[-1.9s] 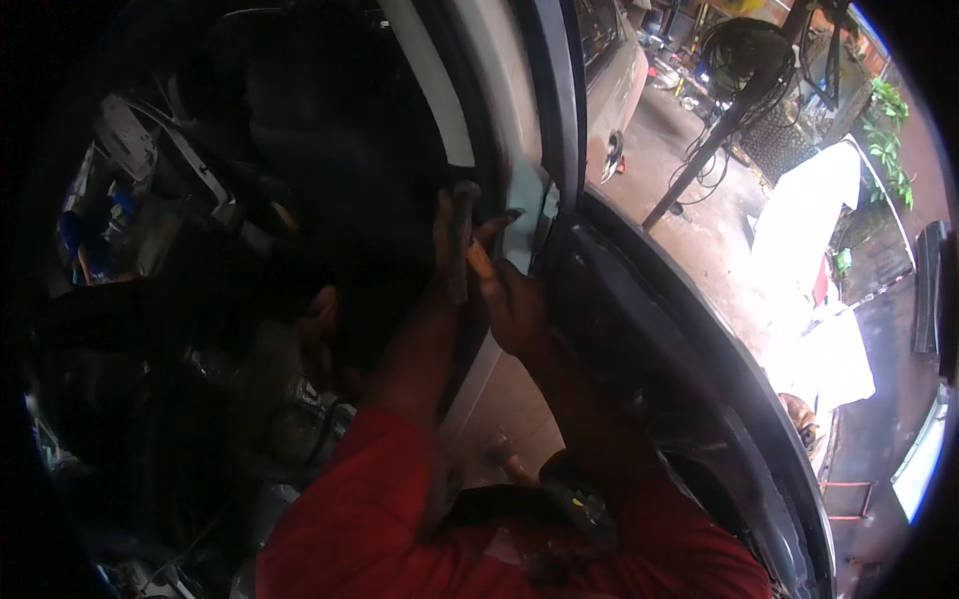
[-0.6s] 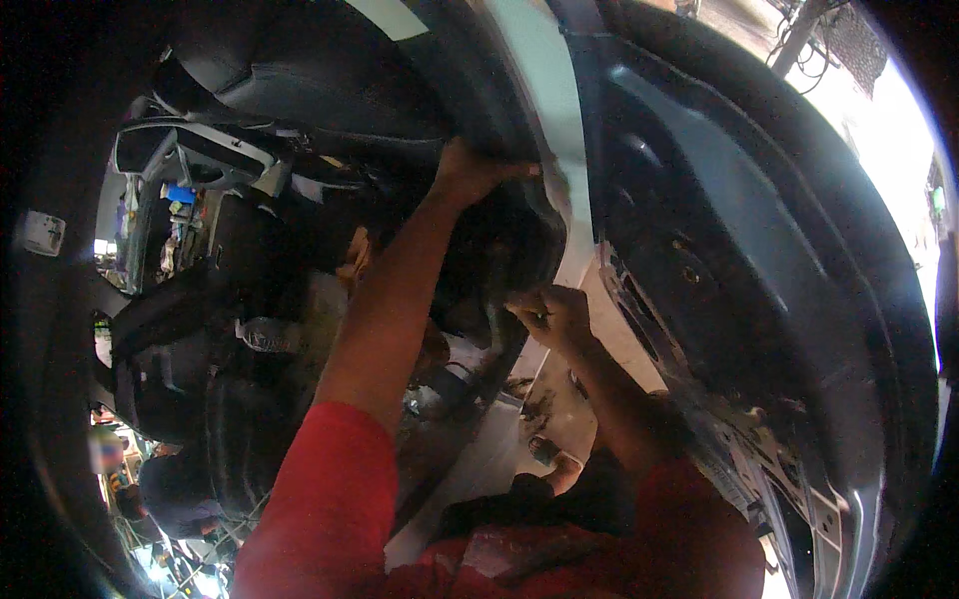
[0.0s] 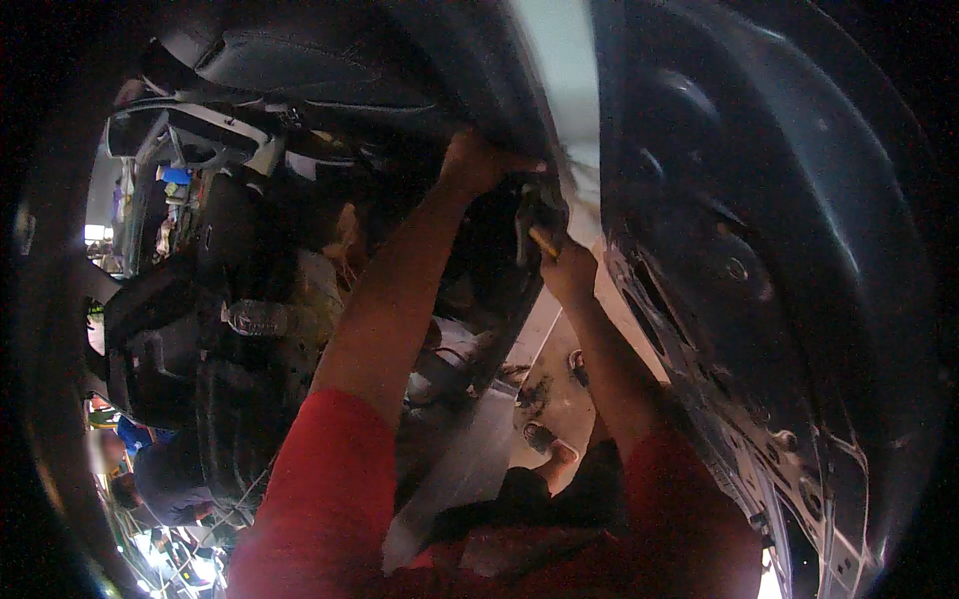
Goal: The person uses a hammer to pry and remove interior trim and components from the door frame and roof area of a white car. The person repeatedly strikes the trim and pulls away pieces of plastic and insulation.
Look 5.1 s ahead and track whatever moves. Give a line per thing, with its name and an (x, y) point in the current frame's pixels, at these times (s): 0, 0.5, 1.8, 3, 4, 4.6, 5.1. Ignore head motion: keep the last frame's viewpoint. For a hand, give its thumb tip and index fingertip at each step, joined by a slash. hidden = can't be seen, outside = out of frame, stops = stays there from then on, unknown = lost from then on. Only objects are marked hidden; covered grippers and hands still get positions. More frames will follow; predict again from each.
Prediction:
hammer with wooden handle: (533, 231) (566, 247) (568, 241) (577, 268) hidden (460, 427) (459, 364)
blue-grey rear car door: (772, 299) (772, 299) (772, 299) (772, 299) (772, 299) (833, 364) (812, 322)
left hand: (545, 173)/(513, 119) (549, 195)/(515, 143) (554, 197)/(519, 148) (522, 304)/(509, 275) (513, 528)/(507, 511) (491, 440)/(488, 427) (477, 367)/(472, 365)
right hand: (544, 250)/(546, 243) (552, 254)/(555, 247) (562, 250)/(567, 249) (573, 286)/(579, 288) (696, 521)/(699, 510) unknown

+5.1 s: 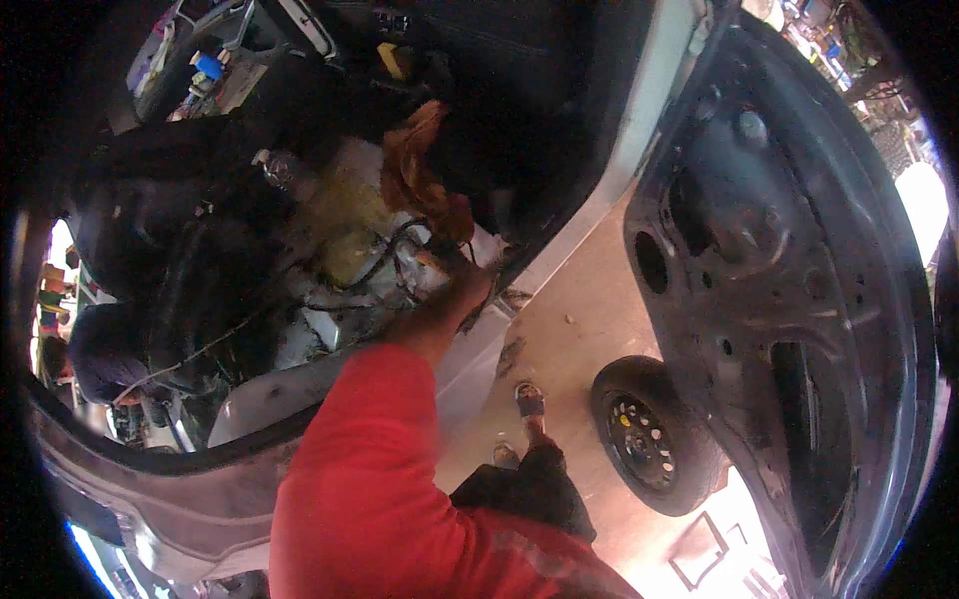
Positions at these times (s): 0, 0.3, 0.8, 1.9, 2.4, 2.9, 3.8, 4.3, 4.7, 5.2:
blue-grey rear car door: (779, 307) (772, 329) (789, 346) outside outside (341, 573) stops
tire on black steel rim: (655, 434) (655, 434) (655, 434) (655, 434) (655, 434) (655, 434) (655, 434) (602, 482) (601, 504) (593, 516)
small metal parts: hidden hidden (425, 260) (399, 558) (403, 562) (396, 564) (396, 547) (384, 554) (375, 559) (428, 597)
left hand: (480, 288)/(475, 287) (404, 281)/(403, 272) (421, 284)/(416, 276) (405, 575)/(396, 551) (410, 576)/(404, 559) (405, 579)/(402, 566) (408, 558)/(405, 549) (409, 579)/(412, 568) (382, 569)/(378, 569) outside/(423, 593)
right hand: (818, 356)/(818, 349) (823, 380)/(823, 373) (843, 552)/(852, 534) outside outside (457, 500)/(451, 476) (559, 491)/(563, 479) (611, 514)/(615, 505) (575, 554)/(582, 550) (610, 547)/(615, 534)

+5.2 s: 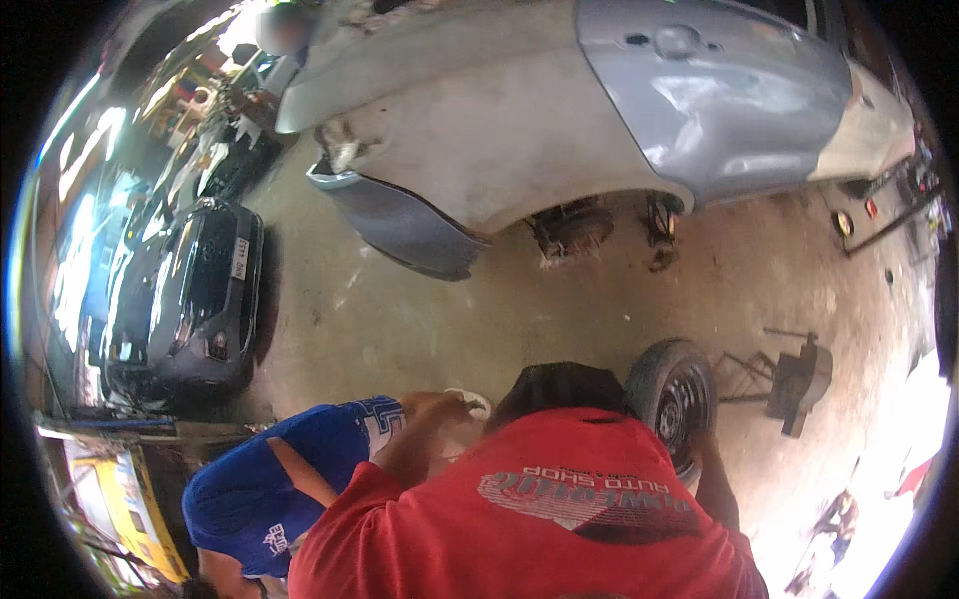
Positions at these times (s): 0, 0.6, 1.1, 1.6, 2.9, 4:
tire on black steel rim: (673, 401) (625, 388) (646, 400) (635, 401) (633, 397) (635, 385)
small metal parts: (472, 406) (455, 422) (442, 434) hidden (458, 384) (479, 436)
left hand: (462, 413)/(466, 401) (460, 459)/(462, 443) (448, 455)/(449, 440) (422, 421)/(421, 411) (463, 397)/(456, 401) (485, 446)/(487, 431)
right hand: (677, 437)/(683, 429) (632, 309)/(634, 302) (659, 446)/(663, 444) (631, 429)/(633, 426) (666, 465)/(673, 463) (645, 399)/(652, 385)

